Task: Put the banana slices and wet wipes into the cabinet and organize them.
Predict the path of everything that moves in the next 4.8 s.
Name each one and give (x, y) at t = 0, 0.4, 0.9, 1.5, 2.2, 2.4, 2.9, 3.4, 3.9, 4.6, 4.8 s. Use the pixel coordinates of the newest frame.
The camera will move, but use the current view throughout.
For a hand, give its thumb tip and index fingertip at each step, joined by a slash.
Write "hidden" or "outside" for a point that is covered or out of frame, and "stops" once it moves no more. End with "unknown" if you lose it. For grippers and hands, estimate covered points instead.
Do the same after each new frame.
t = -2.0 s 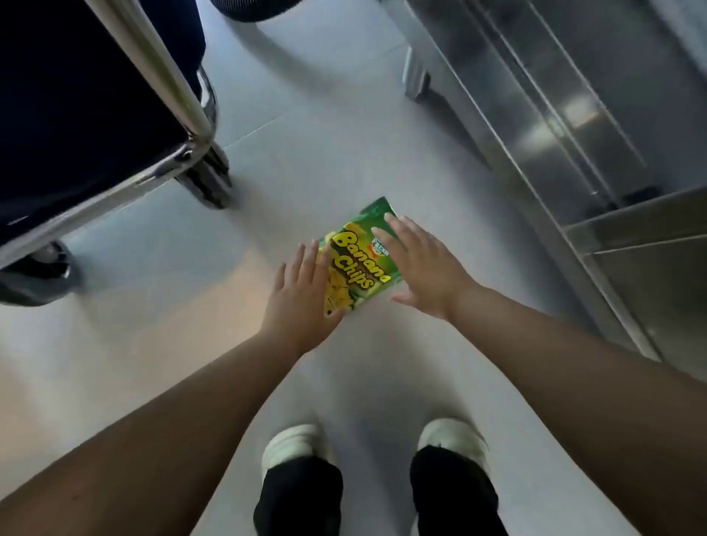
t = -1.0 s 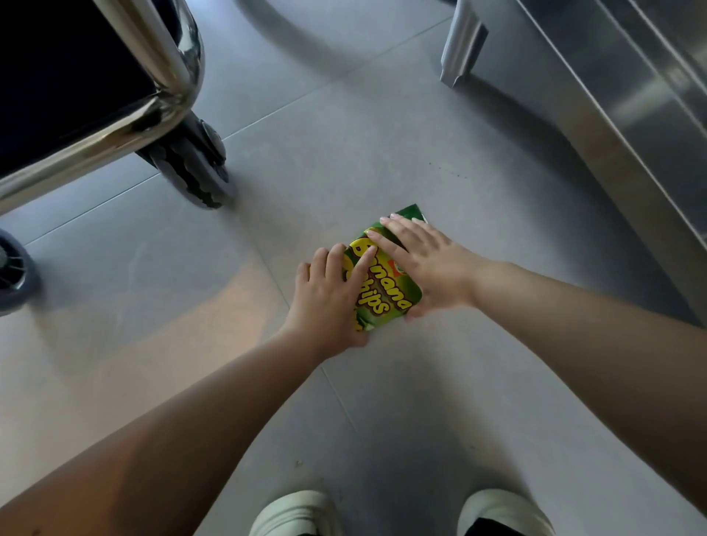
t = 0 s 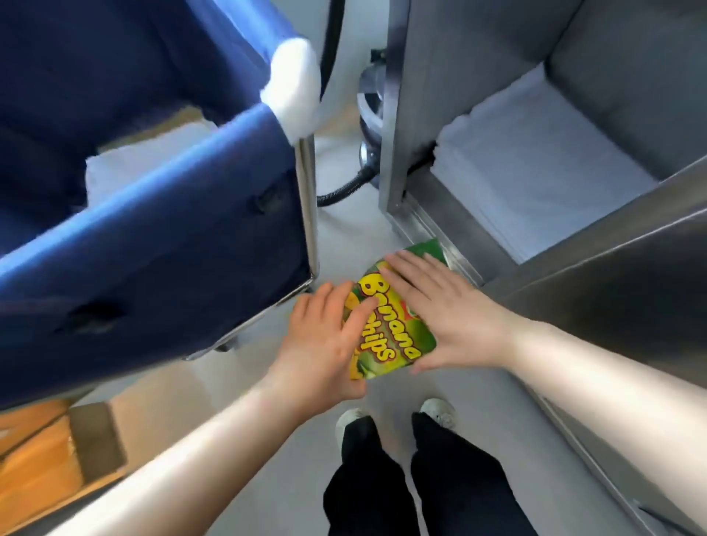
green and yellow banana chips bag: (389, 316) (585, 137) hidden hidden hidden outside outside outside outside outside outside
left hand: (357, 386)/(360, 302) (461, 399)/(501, 43) unknown
right hand: (405, 371)/(384, 265) (622, 346)/outside unknown

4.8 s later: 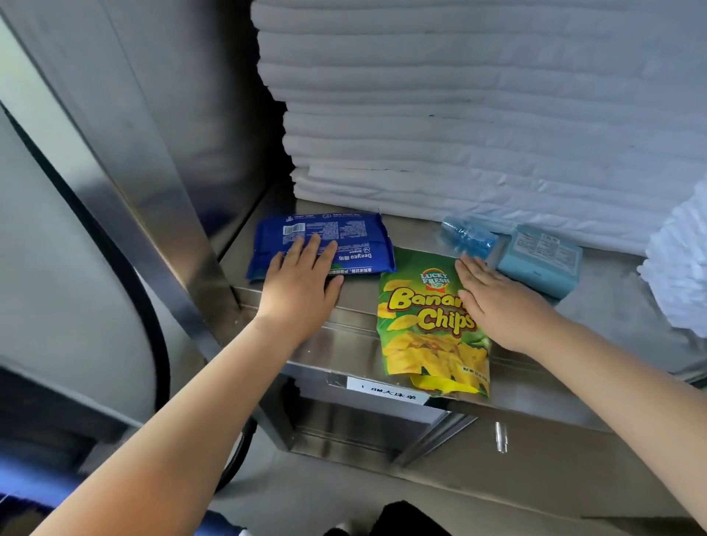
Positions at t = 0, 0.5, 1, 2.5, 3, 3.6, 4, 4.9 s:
green and yellow banana chips bag: (434, 320) (434, 315) (443, 297) (459, 302) stops
blue wet wipes pack: (323, 245) (311, 251) (311, 251) (346, 228) (339, 218) (329, 251) (321, 261) (331, 268)
left hand: (338, 271)/(329, 237) (328, 272)/(311, 234) (329, 270)/(313, 230) (341, 228)/(334, 234) (332, 209)/(327, 210) (322, 230)/(316, 224) (331, 259)/(323, 232) (317, 282)/(312, 243)
right hand: (457, 288)/(458, 253) (405, 296)/(397, 258) (425, 277)/(424, 242) (405, 221)/(402, 203) (399, 225)/(387, 204) (367, 258)/(350, 229) (359, 260)/(338, 234) (340, 309)/(322, 250)

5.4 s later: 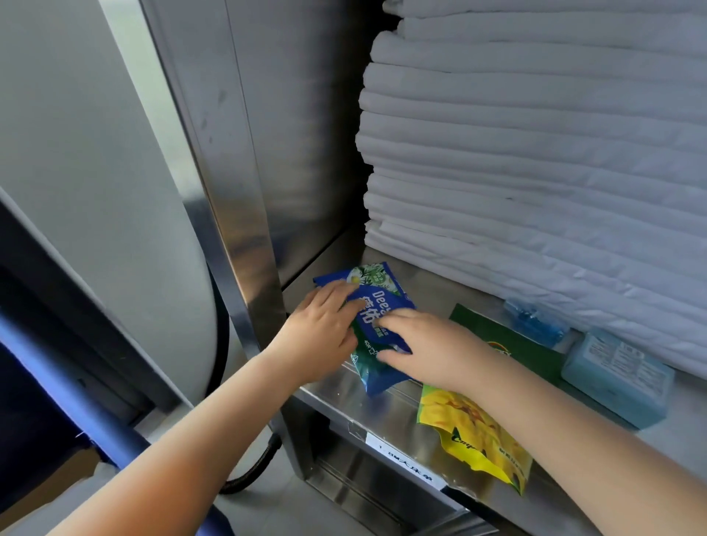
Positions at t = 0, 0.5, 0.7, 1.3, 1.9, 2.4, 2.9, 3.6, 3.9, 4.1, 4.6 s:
green and yellow banana chips bag: (486, 398) (486, 398) (486, 398) (486, 398) (486, 398) (486, 398) (486, 398) (469, 372) (459, 365) (459, 363) (451, 356)
blue wet wipes pack: (370, 324) (370, 318) (376, 321) (364, 305) (337, 285) (333, 274) (338, 278) stops
left hand: (354, 328)/(361, 299) (366, 323)/(359, 287) (367, 333)/(358, 298) (367, 337)/(354, 296) (355, 311)/(345, 281) (350, 301)/(341, 271) (369, 302)/(361, 274) (402, 407)/(442, 361) (388, 381)/(432, 348) (389, 385)/(434, 345) (377, 404)/(427, 372)
right hand: (374, 349)/(371, 317) (402, 334)/(380, 299) (406, 323)/(399, 292) (410, 315)/(385, 289) (366, 298)/(352, 270) (357, 288)/(349, 261) (470, 356)/(450, 321) (447, 351)/(436, 317) (440, 338)/(429, 307) (446, 350)/(438, 309) (470, 407)/(454, 351)

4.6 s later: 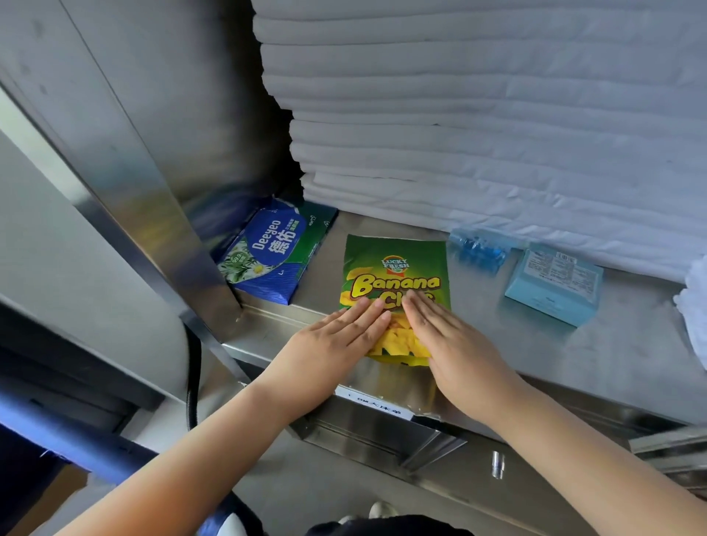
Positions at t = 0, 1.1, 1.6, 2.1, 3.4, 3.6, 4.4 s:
green and yellow banana chips bag: (395, 296) (394, 282) (393, 282) (394, 285) (394, 279) (394, 279) (374, 275)
left hand: (337, 357)/(380, 317) (346, 324)/(388, 304) (392, 302)/(383, 262) (404, 350)/(392, 282) (396, 305)/(388, 261) (395, 305)/(387, 261) (341, 313)/(376, 275)
right hand: (425, 341)/(402, 291) (437, 324)/(395, 295) (394, 308)/(395, 266) (397, 355)/(399, 287) (398, 305)/(392, 262) (399, 305)/(393, 263) (408, 333)/(382, 279)

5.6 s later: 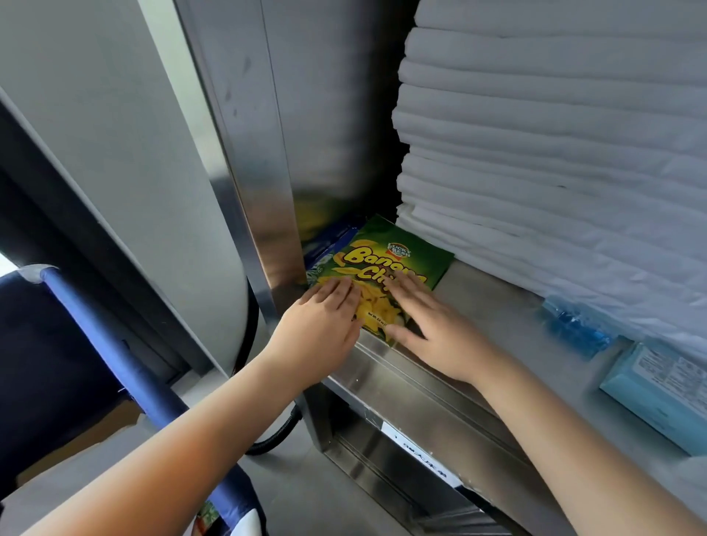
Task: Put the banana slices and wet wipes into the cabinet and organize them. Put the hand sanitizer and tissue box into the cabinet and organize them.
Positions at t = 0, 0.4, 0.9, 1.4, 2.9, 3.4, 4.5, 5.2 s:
green and yellow banana chips bag: (378, 279) (376, 270) (363, 263) (366, 260) (362, 265) stops
small blue hand sanitizer bottle: (578, 326) (578, 326) (578, 326) (578, 326) (576, 327) (551, 319) (547, 323) (532, 317)
left hand: (362, 318)/(359, 281) (371, 289)/(365, 254) (366, 277)/(352, 247) (433, 294)/(434, 251) (530, 318)/(548, 307) (540, 284)/(560, 273) (538, 299)/(566, 295) (514, 324)/(543, 278)
right hand: (382, 326)/(383, 274) (375, 306)/(374, 266) (375, 285)/(374, 250) (510, 309)/(521, 281) (648, 408)/(664, 371) stops

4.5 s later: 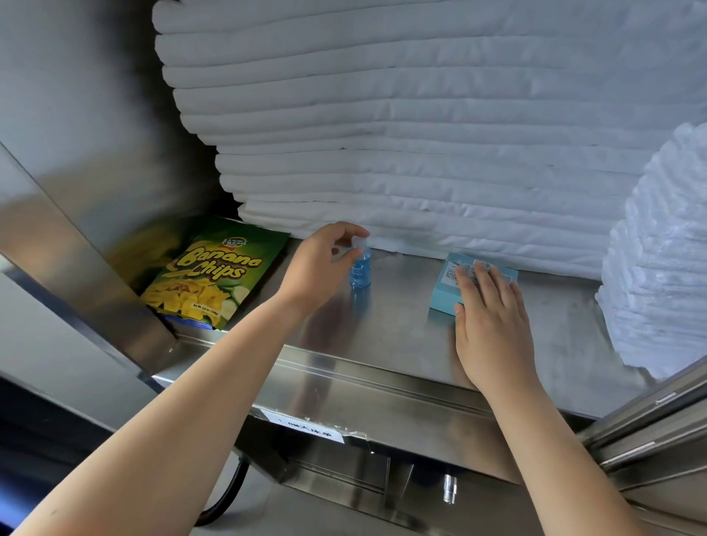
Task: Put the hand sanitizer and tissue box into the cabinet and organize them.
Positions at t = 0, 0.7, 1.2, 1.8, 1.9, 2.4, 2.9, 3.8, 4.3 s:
small blue hand sanitizer bottle: (360, 264) (359, 266) (294, 233) stops
light blue tissue box: (472, 286) (472, 286) (472, 286) (444, 290) (418, 294) (392, 303) (387, 286) (387, 271) (383, 267)
left hand: (358, 249)/(369, 236) (354, 278)/(360, 230) (287, 246)/(291, 205) (316, 249)/(304, 197) (333, 278)/(342, 229) (355, 325)/(369, 272) (356, 306)/(362, 259) (366, 301)/(362, 238) (351, 289)/(352, 238)
right hand: (461, 305)/(467, 271) (463, 308)/(468, 274) (466, 311)/(469, 276) (440, 314)/(439, 278) (414, 317)/(413, 280) (410, 339)/(417, 294) (414, 296)/(412, 276) (410, 311)/(419, 249) (404, 301)/(413, 250)

